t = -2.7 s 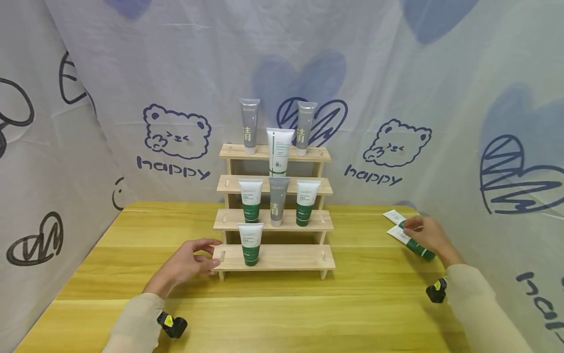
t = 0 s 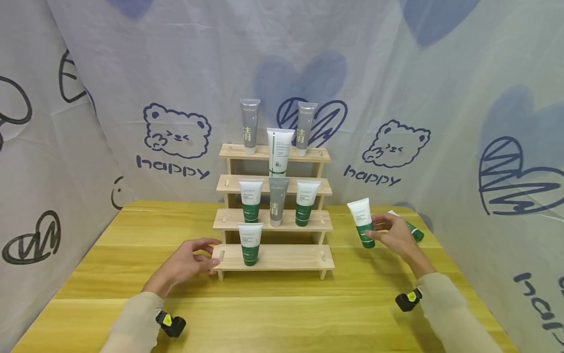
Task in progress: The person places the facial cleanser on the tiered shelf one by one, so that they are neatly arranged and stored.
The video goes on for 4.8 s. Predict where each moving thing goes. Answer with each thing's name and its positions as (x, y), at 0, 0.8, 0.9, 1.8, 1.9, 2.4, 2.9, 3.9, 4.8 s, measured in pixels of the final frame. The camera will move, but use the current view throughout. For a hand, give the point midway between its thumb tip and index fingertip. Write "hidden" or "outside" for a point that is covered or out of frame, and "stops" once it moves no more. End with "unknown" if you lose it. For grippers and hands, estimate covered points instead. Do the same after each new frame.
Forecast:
white and green cleanser tube: (363, 223) (344, 226) (343, 226) (312, 239) (310, 239) (292, 242) (283, 242) (278, 243) (278, 243)
right hand: (362, 224) (343, 226) (342, 227) (314, 239) (310, 239) (294, 242) (285, 243) (280, 243) (317, 233)

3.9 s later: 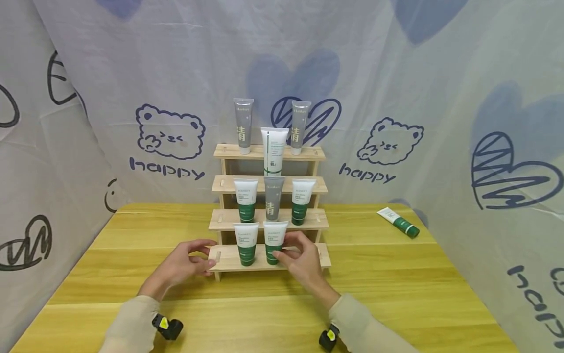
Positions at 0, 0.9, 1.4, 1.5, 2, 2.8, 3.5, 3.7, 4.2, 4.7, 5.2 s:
white and green cleanser tube: (399, 222) (399, 222) (399, 222) (399, 222) (399, 222) (392, 221) (388, 218) (386, 216) (367, 212) (353, 214) (343, 221)
right hand: (276, 242) (313, 232) (361, 217) (371, 215) (404, 218) (397, 229) (391, 228) (384, 225) (366, 221) (354, 224) (342, 231)

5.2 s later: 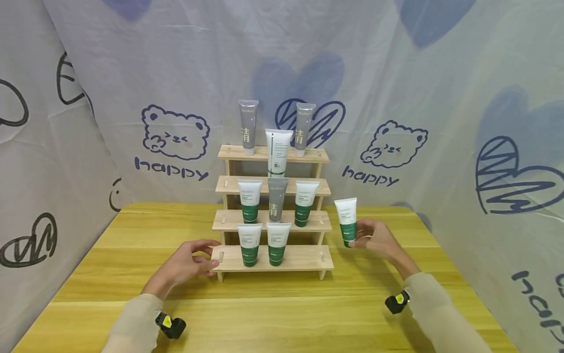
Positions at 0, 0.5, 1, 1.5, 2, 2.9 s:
white and green cleanser tube: (348, 222) (335, 227) (319, 235) (309, 238) stops
right hand: (345, 233) (331, 238) (316, 244) (306, 246) (302, 247) (301, 247)

